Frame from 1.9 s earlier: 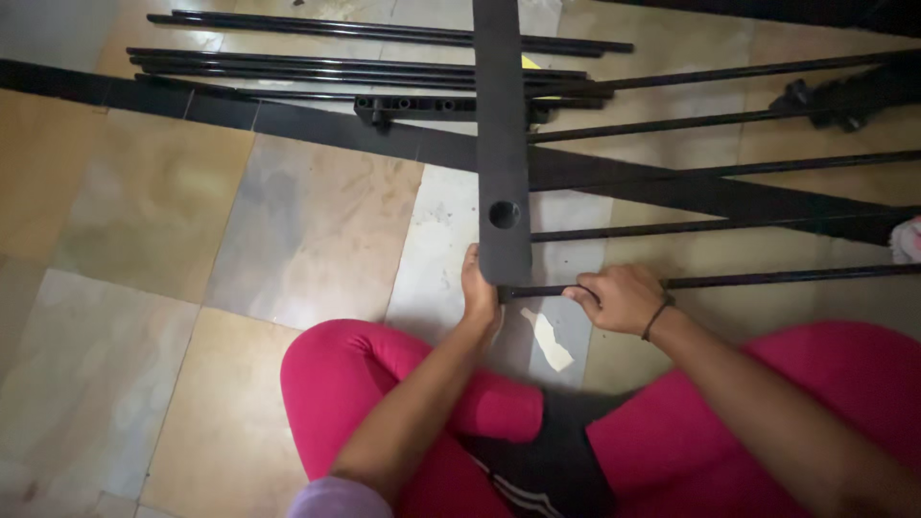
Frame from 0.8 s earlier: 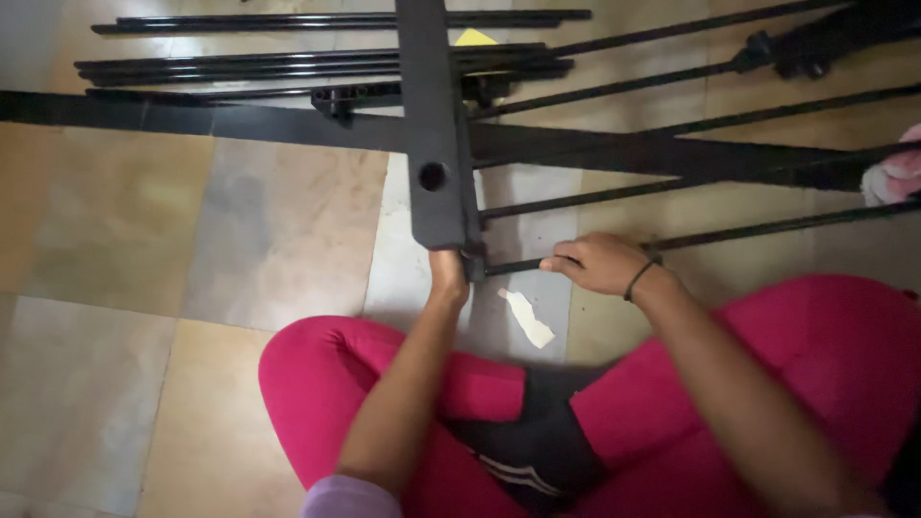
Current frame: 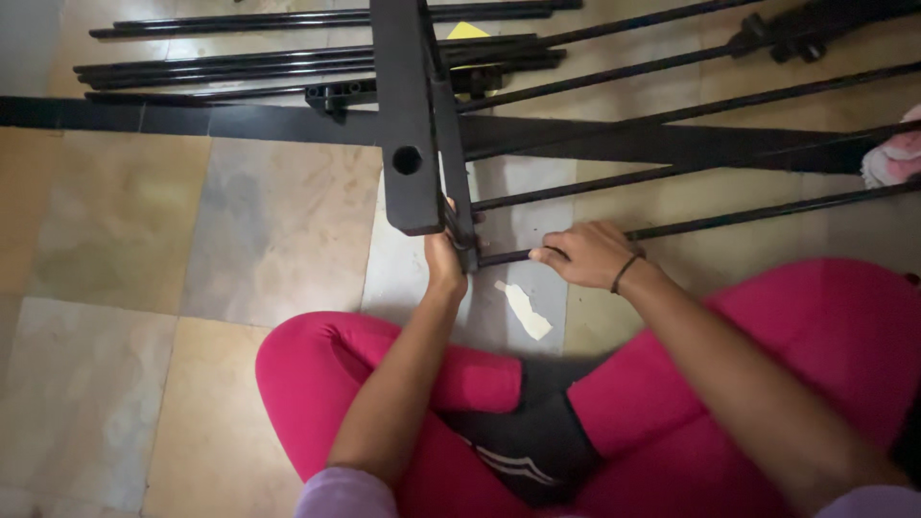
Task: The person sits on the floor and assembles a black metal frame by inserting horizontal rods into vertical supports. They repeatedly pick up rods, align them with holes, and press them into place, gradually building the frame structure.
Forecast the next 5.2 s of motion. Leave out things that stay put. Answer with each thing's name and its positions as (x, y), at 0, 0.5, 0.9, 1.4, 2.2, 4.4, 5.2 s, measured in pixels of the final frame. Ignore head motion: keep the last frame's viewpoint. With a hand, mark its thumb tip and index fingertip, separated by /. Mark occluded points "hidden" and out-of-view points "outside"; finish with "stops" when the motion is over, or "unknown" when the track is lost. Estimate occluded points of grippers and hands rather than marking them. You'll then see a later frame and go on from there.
black rack frame with rods: (578, 132) (575, 135) (576, 138) (578, 140) (629, 137) (591, 170) (591, 170)
left hand: (439, 208)/(458, 204) (444, 204)/(461, 203) (441, 218)/(455, 215) (446, 227)/(459, 223) (444, 213)/(449, 204) (386, 243)/(379, 236) (343, 463)/(349, 441)
right hand: (533, 257)/(552, 258) (533, 254)/(549, 255) (532, 261)/(550, 263) (530, 260)/(547, 264) (680, 220)/(690, 210) outside (627, 234)/(628, 214)

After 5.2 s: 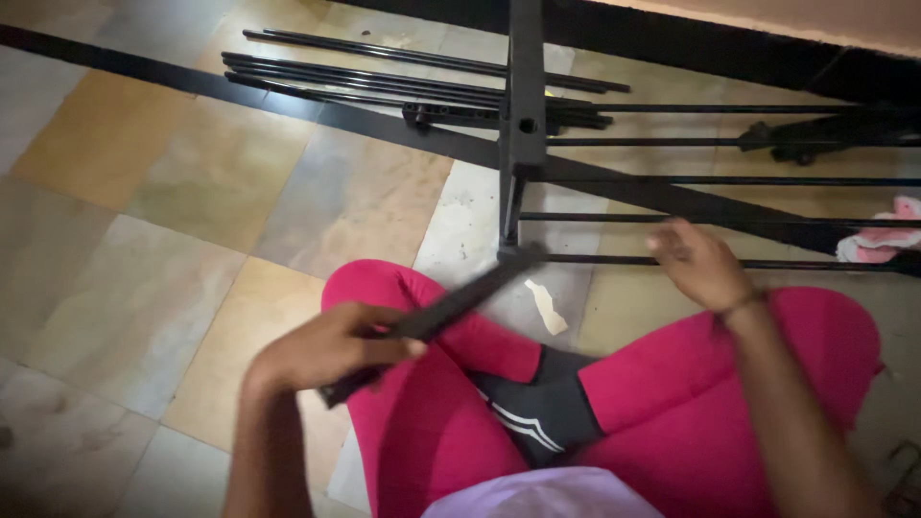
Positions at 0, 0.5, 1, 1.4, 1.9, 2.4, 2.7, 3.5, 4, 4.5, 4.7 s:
black rack frame with rods: (633, 180) (622, 186) (615, 175) stops
black plastic connector bar: (435, 321) (478, 251) (425, 235) (428, 239) (488, 262) (487, 259) (473, 252) (434, 233) (483, 250) (441, 207) (403, 190)
left hand: (415, 343)/(411, 341) (488, 262)/(470, 248) (446, 255)/(437, 247) (450, 267)/(433, 256) (487, 280)/(464, 265) (496, 278)/(473, 266) (490, 272)/(464, 258) (463, 268)/(431, 243) (491, 275)/(463, 241) (461, 255)/(439, 227) (460, 241)/(433, 223)
right hand: (652, 246)/(654, 234) (566, 271)/(575, 260) (558, 257)/(569, 259) (559, 257)/(565, 258) (557, 254)/(567, 258) (560, 251)/(568, 254) (559, 250)/(567, 254) (568, 220)/(575, 219) stops

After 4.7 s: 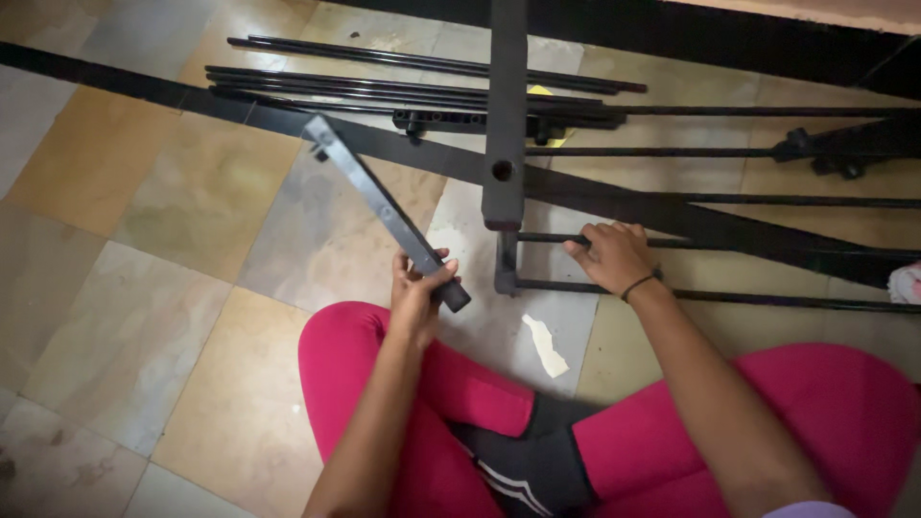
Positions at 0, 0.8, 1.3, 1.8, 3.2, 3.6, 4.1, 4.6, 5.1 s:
black rack frame with rods: (627, 197) (636, 203) (643, 202) (642, 203) (654, 203) (652, 204) (645, 203) (649, 207) (650, 220)
black plastic connector bar: (389, 214) (374, 192) (347, 236) (396, 239) (441, 226) (468, 276) (439, 257) (448, 242) (398, 208)
left hand: (451, 270)/(424, 248) (418, 189)/(415, 195) (356, 214)/(370, 224) (393, 220)/(403, 231) (438, 201)/(434, 209) (474, 252)/(455, 231) (427, 241)/(449, 215) (444, 221)/(444, 199) (438, 216)/(423, 197)
right hand: (568, 245)/(588, 245) (561, 262)/(593, 261) (562, 263)/(598, 266) (566, 263)/(598, 263) (593, 221)/(605, 212) (606, 215)/(607, 197) (602, 217)/(605, 199) (590, 218)/(605, 205) (573, 234)/(608, 227)

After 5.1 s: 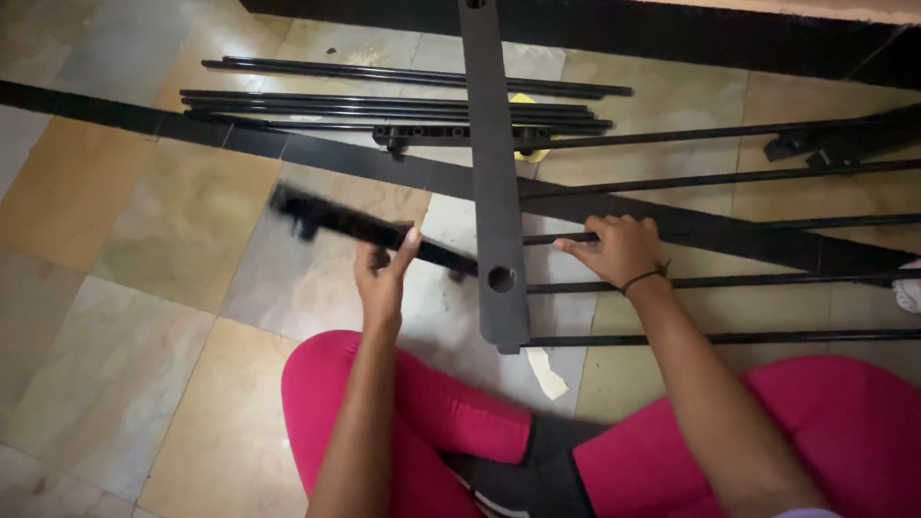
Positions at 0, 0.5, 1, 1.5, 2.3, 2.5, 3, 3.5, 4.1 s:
black rack frame with rods: (633, 232) (635, 228) (631, 234) (635, 229) (632, 231) (630, 229) (637, 230) (642, 228) (661, 225)
black plastic connector bar: (377, 232) (407, 202) (415, 199) (409, 249) (462, 337) (405, 305) (428, 286) (426, 250) (435, 234)
left hand: (418, 238)/(402, 219) (446, 194)/(435, 202) (450, 195)/(443, 192) (417, 208)/(400, 205) (463, 320)/(447, 286) (444, 314)/(414, 280) (447, 286)/(408, 258) (448, 276)/(437, 239) (509, 318)/(505, 251)
right hand: (556, 249)/(592, 240) (559, 245)/(589, 241) (557, 246)/(589, 246) (557, 244)/(585, 240) (556, 242)/(587, 241) (557, 243)/(589, 243) (558, 243)/(589, 242) (558, 242)/(587, 237) (646, 195)/(658, 191)

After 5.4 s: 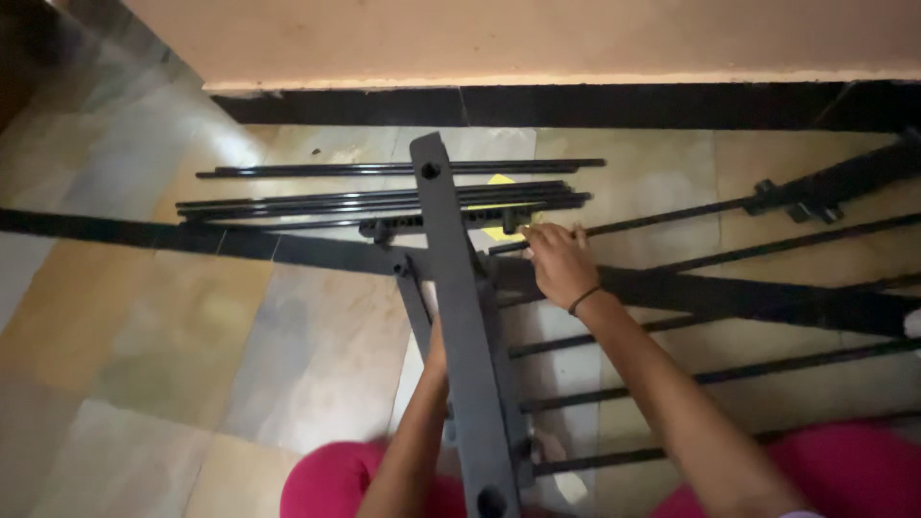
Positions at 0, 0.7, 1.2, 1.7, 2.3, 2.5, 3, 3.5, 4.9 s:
black rack frame with rods: (612, 334) (598, 338) stops
black plastic connector bar: (419, 325) (415, 335) (412, 342) (437, 336) (467, 330) (467, 331) (450, 348) (457, 332) (443, 344)
left hand: (478, 315)/(471, 297) (483, 295)/(468, 272) (436, 336)/(408, 315) (449, 343)/(436, 330) (460, 371)/(455, 350) (460, 369)/(455, 348) (459, 366)/(455, 344) (449, 354)/(439, 332) (459, 352)/(453, 327)
right hand: (533, 252)/(526, 229) (521, 254)/(524, 251) (521, 265)/(524, 248) (522, 257)/(525, 247) (521, 257)/(524, 253) stops

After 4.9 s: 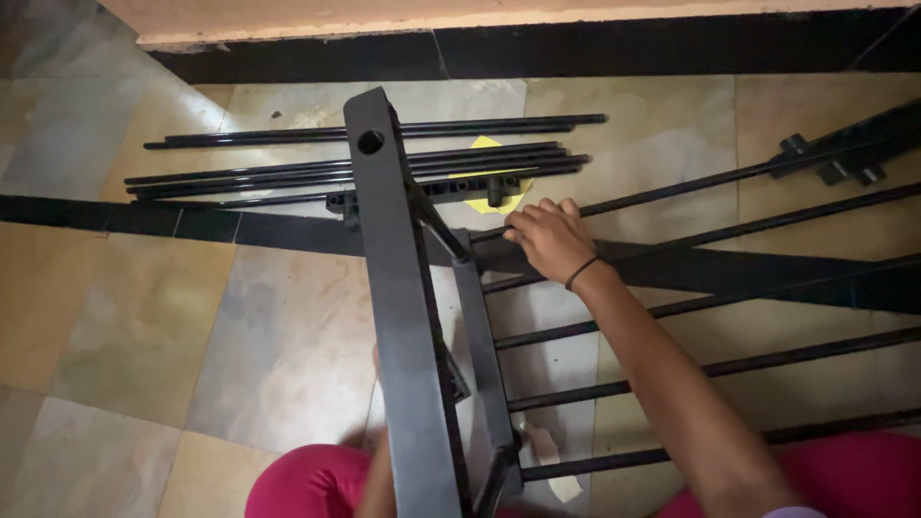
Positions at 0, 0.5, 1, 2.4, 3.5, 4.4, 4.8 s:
black rack frame with rods: (594, 327) (594, 325) (599, 324) (606, 319) (611, 320) (651, 308) (659, 299)
black plastic connector bar: (429, 328) (439, 330) (399, 309) hidden (422, 311) (454, 299) (455, 301)
left hand: (443, 340)/(437, 312) (432, 337)/(423, 309) (428, 337)/(416, 310) (430, 333)/(423, 307) (438, 330)/(418, 299) (471, 324)/(438, 275) (477, 324)/(434, 284)
right hand: (509, 233)/(513, 230) (509, 234)/(512, 229) (512, 233)/(516, 227) (517, 228)/(520, 222) (519, 227)/(522, 222) (522, 228)/(524, 221) (546, 218)/(546, 215)

